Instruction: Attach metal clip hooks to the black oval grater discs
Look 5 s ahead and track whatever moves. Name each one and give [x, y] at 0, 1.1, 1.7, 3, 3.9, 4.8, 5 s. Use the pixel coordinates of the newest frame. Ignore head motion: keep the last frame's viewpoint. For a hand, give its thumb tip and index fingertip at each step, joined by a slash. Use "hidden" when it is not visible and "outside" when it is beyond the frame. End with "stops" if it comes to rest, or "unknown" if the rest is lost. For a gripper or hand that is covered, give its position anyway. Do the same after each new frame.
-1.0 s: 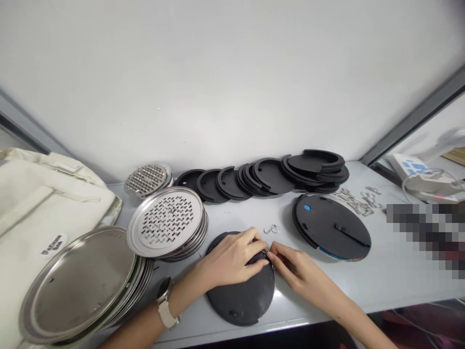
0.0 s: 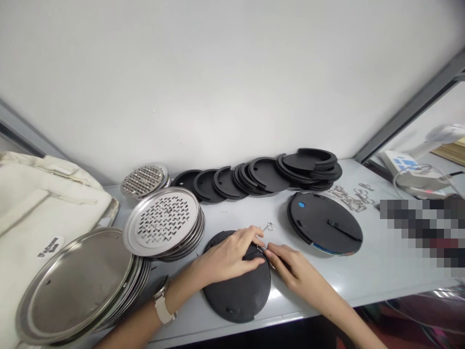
left hand: [262, 264]/[264, 241] [261, 263]/[259, 248] [260, 263]/[260, 249] [263, 276]/[263, 239] [254, 267]/[256, 248] [252, 267]/[248, 263] [252, 267]/[251, 259]
right hand: [267, 251]/[274, 268] [267, 254]/[265, 266] [266, 257]/[273, 272] [268, 252]/[276, 260] [259, 246]/[266, 260] [257, 244]/[270, 260] [257, 247]/[265, 259]

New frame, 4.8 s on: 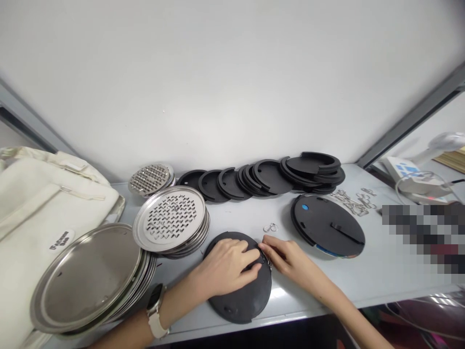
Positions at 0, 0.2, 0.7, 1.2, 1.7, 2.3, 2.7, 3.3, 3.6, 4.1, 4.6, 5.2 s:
metal clip hook: [261, 248] [260, 248] [268, 255] [265, 251] [267, 249] [271, 253] stops
left hand: [257, 266]/[252, 262] [257, 266]/[255, 259] [257, 266]/[249, 264] [262, 264]/[249, 262] [267, 261]/[257, 259] [267, 264]/[261, 261] [267, 263]/[261, 260] [266, 263]/[260, 260] [267, 265]/[259, 261] [267, 265]/[260, 258] [268, 264]/[269, 255] [268, 263]/[269, 251]
right hand: [262, 244]/[274, 259] [262, 247]/[269, 258] [272, 257]/[277, 271] [269, 251]/[279, 268] [271, 248]/[279, 263] [273, 252]/[277, 266] [274, 254]/[275, 266] [274, 255]/[274, 266] [275, 257]/[272, 265] [276, 259]/[271, 266] [275, 259]/[273, 269] [275, 257]/[280, 269]

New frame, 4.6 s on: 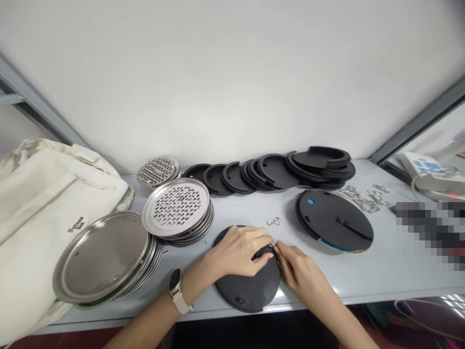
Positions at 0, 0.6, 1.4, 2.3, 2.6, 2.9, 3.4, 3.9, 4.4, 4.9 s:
left hand: [271, 254]/[272, 246] [270, 253]/[272, 242] [270, 255]/[262, 247] [267, 255]/[261, 252] [267, 255]/[257, 253] [267, 255]/[255, 254] [267, 255]/[257, 255] [267, 255]/[256, 256] stops
right hand: [278, 250]/[275, 260] [277, 249]/[283, 260] [294, 258]/[291, 264] [273, 245]/[276, 256] [274, 248]/[277, 258] [276, 254]/[272, 256] [277, 254]/[271, 256] [277, 256]/[269, 253] [276, 254]/[271, 259] [275, 255]/[272, 261]

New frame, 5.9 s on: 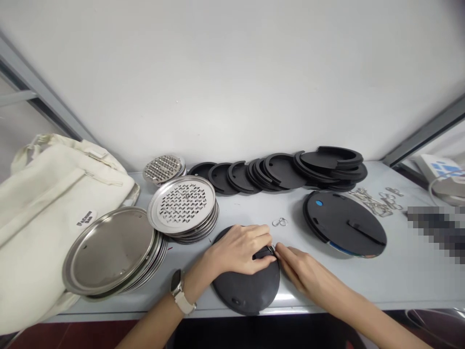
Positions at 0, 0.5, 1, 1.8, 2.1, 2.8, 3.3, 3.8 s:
black-backed metal grater disc with strap: [246, 270] [245, 271] [243, 272] [244, 272] [243, 272] [243, 273] [240, 261] [239, 263]
metal clip hook: [273, 249] [274, 251] [274, 253] [273, 255] [273, 255] [274, 257] [301, 261] [420, 238]
left hand: [273, 259]/[266, 249] [271, 261]/[266, 254] [272, 263]/[267, 257] [272, 265]/[267, 260] [272, 265]/[266, 260] [273, 267]/[267, 255] [271, 255]/[261, 244] [264, 294]/[268, 253]
right hand: [281, 258]/[278, 265] [280, 259]/[277, 266] [281, 263]/[275, 263] [279, 265]/[273, 262] [279, 267]/[274, 263] [278, 265]/[274, 264] [306, 277]/[304, 282] [415, 239]/[426, 253]

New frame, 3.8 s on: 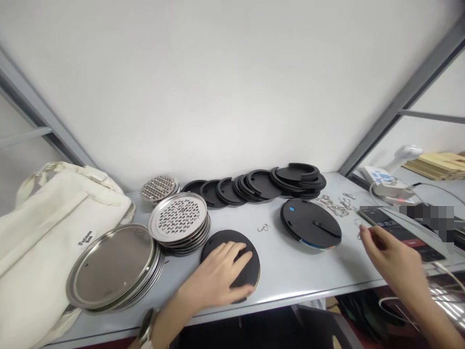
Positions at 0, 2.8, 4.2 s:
black-backed metal grater disc with strap: [230, 265] [247, 253] [245, 266]
black-backed grater disc with blue sticker: [312, 223] [321, 215] [316, 211]
left hand: [252, 288]/[253, 253] [228, 219]/[234, 226] [249, 273]/[256, 249]
right hand: [358, 231]/[367, 241] [337, 201]/[336, 206] [324, 234]/[340, 217]

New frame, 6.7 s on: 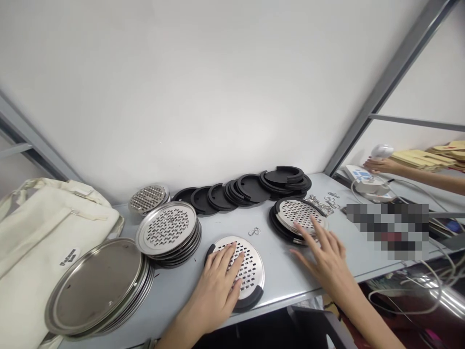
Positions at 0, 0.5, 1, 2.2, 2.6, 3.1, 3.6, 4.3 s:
right hand: [297, 242]/[302, 221] [290, 225]/[284, 206] [297, 230]/[288, 211] [288, 226]/[283, 211] [302, 227]/[295, 213] [299, 238]/[292, 225] [297, 231]/[289, 215] [294, 228]/[298, 193]

